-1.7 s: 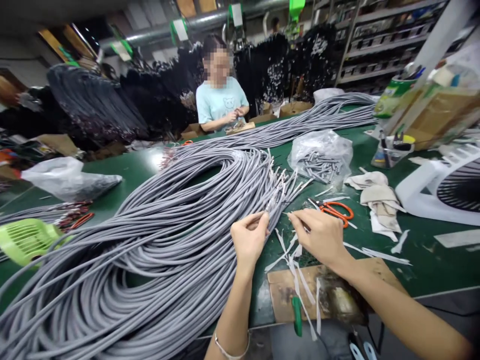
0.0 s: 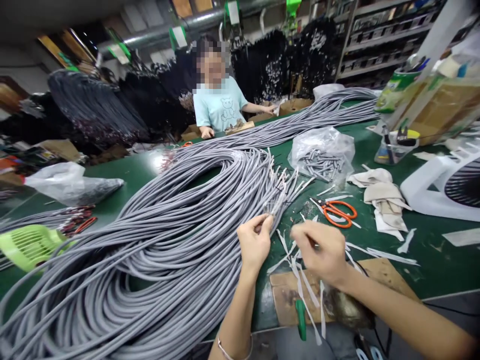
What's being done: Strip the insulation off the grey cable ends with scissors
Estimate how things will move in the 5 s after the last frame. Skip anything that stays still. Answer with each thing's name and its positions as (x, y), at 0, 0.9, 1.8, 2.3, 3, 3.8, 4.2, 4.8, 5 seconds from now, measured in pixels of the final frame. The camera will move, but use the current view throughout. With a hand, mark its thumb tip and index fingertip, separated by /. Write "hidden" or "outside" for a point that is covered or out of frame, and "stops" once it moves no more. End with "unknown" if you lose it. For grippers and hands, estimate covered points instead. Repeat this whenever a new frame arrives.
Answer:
grey cable: (266, 218) (278, 223) (270, 220) (275, 224) (279, 222) (278, 222) (277, 220) (296, 230) (299, 230)
thin metal pick tool: (313, 243) hidden (321, 220) (307, 228) (302, 233) (306, 223) (310, 219) hidden hidden
left hand: (271, 217)/(274, 219) (278, 226)/(285, 217) (276, 220)/(274, 215) (284, 224)/(280, 217) (283, 226)/(282, 220) (286, 223)/(284, 214) (286, 222)/(279, 217) (302, 236)/(290, 254) (303, 240)/(303, 239)
right hand: (292, 237)/(289, 245) (297, 217)/(294, 221) (303, 211)/(300, 219) (292, 221)/(292, 232) (288, 223)/(285, 231) (293, 216)/(289, 222) (294, 215)/(296, 221) (303, 196)/(301, 211) (302, 197)/(301, 212)

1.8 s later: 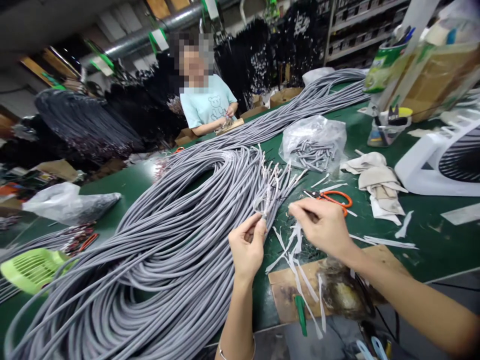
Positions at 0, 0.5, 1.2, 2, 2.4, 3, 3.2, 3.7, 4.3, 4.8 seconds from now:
grey cable: (261, 220) (265, 223) (271, 221) (268, 221) (268, 219) (287, 228) (288, 227) (278, 219) (276, 221) (281, 221)
thin metal pick tool: (311, 215) (298, 225) (294, 229) (297, 219) (301, 215) hidden hidden hidden hidden (305, 208)
left hand: (265, 220)/(265, 214) (274, 223)/(271, 215) (275, 224)/(274, 218) (277, 221)/(274, 212) (276, 220)/(270, 216) (292, 234)/(283, 253) (293, 238)/(292, 237) (288, 232)/(277, 206) (282, 227)/(266, 219) (283, 224)/(285, 235)
right hand: (292, 207)/(290, 215) (282, 219)/(284, 230) (279, 221)/(278, 229) (282, 214)/(280, 219) (283, 212)/(288, 217) (290, 192)/(291, 207) (288, 193)/(291, 208) (289, 216)/(282, 209) (301, 196)/(302, 202) (280, 216)/(285, 218)

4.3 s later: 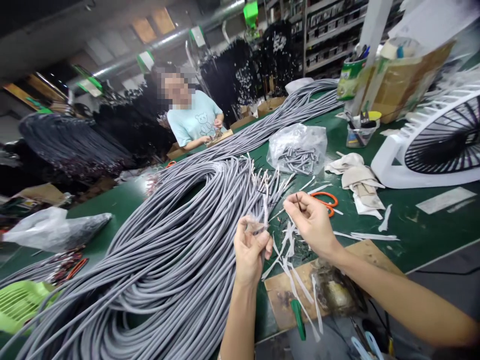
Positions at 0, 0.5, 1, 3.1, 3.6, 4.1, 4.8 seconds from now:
grey cable: (263, 227) (269, 227) (262, 222) (277, 247) (267, 234) (259, 228) (263, 234)
thin metal pick tool: hidden (290, 213) (301, 197) hidden hidden (298, 238) (302, 228)
left hand: (269, 232)/(254, 226) (271, 230)/(275, 240) (263, 224)/(267, 221) (278, 250)/(271, 270) (270, 237)/(254, 244) (260, 229)/(256, 221) (263, 236)/(269, 227)
right hand: (284, 201)/(286, 207) (268, 222)/(273, 224) (286, 199)/(287, 201) (297, 186)/(294, 200) (268, 234)/(258, 213) (269, 230)/(275, 218) (278, 223)/(274, 210)

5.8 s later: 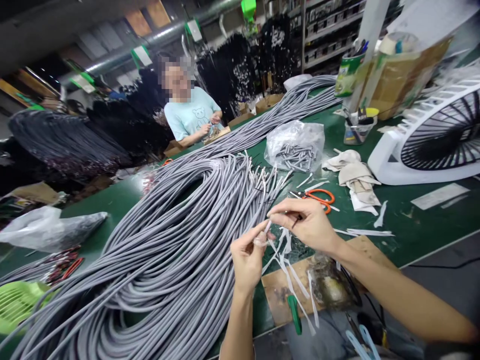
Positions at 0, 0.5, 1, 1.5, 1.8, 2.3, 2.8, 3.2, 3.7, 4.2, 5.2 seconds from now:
orange-handled scissors: (317, 199) (317, 199) (317, 199) (317, 199) (317, 199) (317, 199) (317, 199) (317, 199) (304, 200) (309, 196) (278, 218)
grey cable: (263, 233) (262, 236) (263, 229) (271, 238) (256, 230) (249, 233) (240, 228) (261, 239) (254, 222) (255, 225) (258, 232)
thin metal pick tool: (295, 216) (293, 224) (288, 219) (292, 221) (290, 240) (277, 258) hidden hidden hidden hidden hidden
left hand: (264, 234)/(268, 222) (265, 238)/(274, 231) (264, 235)/(272, 233) (271, 239)/(280, 243) (258, 231)/(262, 225) (243, 225)/(254, 232) (220, 218)/(236, 225) (239, 232)/(255, 222) (256, 228)/(257, 215) unknown
right hand: (275, 215)/(273, 216) (268, 230)/(278, 239) (267, 224)/(272, 228) (274, 225)/(282, 234) (271, 234)/(274, 243) (269, 260)/(278, 273) (279, 227)/(279, 237) (278, 217)/(274, 222) (313, 200)/(311, 198) (318, 196)/(317, 191) (261, 226)/(270, 220)

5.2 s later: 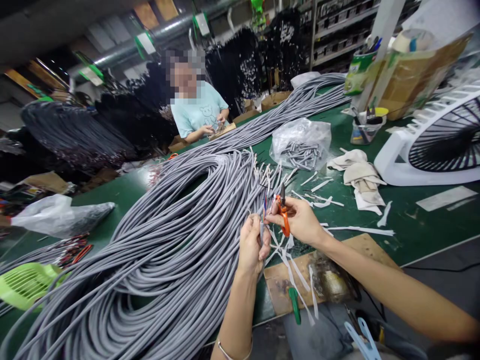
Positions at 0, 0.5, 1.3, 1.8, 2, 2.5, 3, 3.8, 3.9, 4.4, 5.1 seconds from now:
orange-handled scissors: (283, 210) (290, 202) (296, 194) (300, 202) (290, 213) (298, 216) (293, 220) (290, 217) (289, 216) (275, 219) (275, 226)
grey cable: (263, 225) (251, 220) (277, 222) (255, 231) (265, 232) (264, 232) (255, 229) (252, 229) (254, 227) (242, 225) (249, 224)
left hand: (260, 214)/(263, 222) (248, 217)/(254, 217) (277, 230)/(280, 218) (261, 240)/(268, 250) (261, 238)/(279, 241) (264, 231)/(268, 225) (244, 219)/(251, 229) (245, 216)/(254, 223) (247, 217)/(257, 223) (242, 221)/(245, 218) (251, 223)/(252, 219)
right hand: (266, 219)/(275, 214) (271, 208)/(280, 204) (278, 202)/(286, 200) (279, 210)/(287, 201) (273, 219)/(281, 214) (275, 231)/(281, 222) (271, 233)/(283, 227) (272, 221)/(280, 220) (272, 219)/(280, 218) (272, 219)/(279, 216) (281, 223)/(281, 224)

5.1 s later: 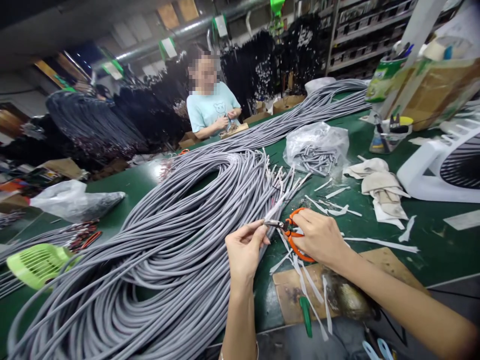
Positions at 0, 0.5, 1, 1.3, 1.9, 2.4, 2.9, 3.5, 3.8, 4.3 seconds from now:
orange-handled scissors: (293, 230) (293, 235) (296, 207) (300, 214) (305, 221) (307, 211) (292, 230) (306, 213) (327, 203) hidden
grey cable: (264, 225) (266, 220) (265, 223) (270, 229) (274, 219) (275, 227) (267, 232) (265, 224) (279, 275) hidden
left hand: (266, 225)/(267, 220) (267, 220)/(265, 215) (267, 222)/(269, 222) (265, 219)/(267, 228) (277, 217)/(283, 216) (271, 223)/(270, 222) (268, 232)/(274, 234) (266, 222)/(257, 218) (278, 277)/(273, 269) (254, 328)/(256, 313)
right hand: (296, 227)/(296, 229) (274, 235)/(301, 244) (284, 208)/(294, 214) (277, 218)/(294, 218) (282, 222)/(295, 223) (287, 214)/(298, 218) (285, 230)/(295, 232) (299, 210)/(305, 217) (328, 201)/(329, 201) (320, 206)/(318, 205)

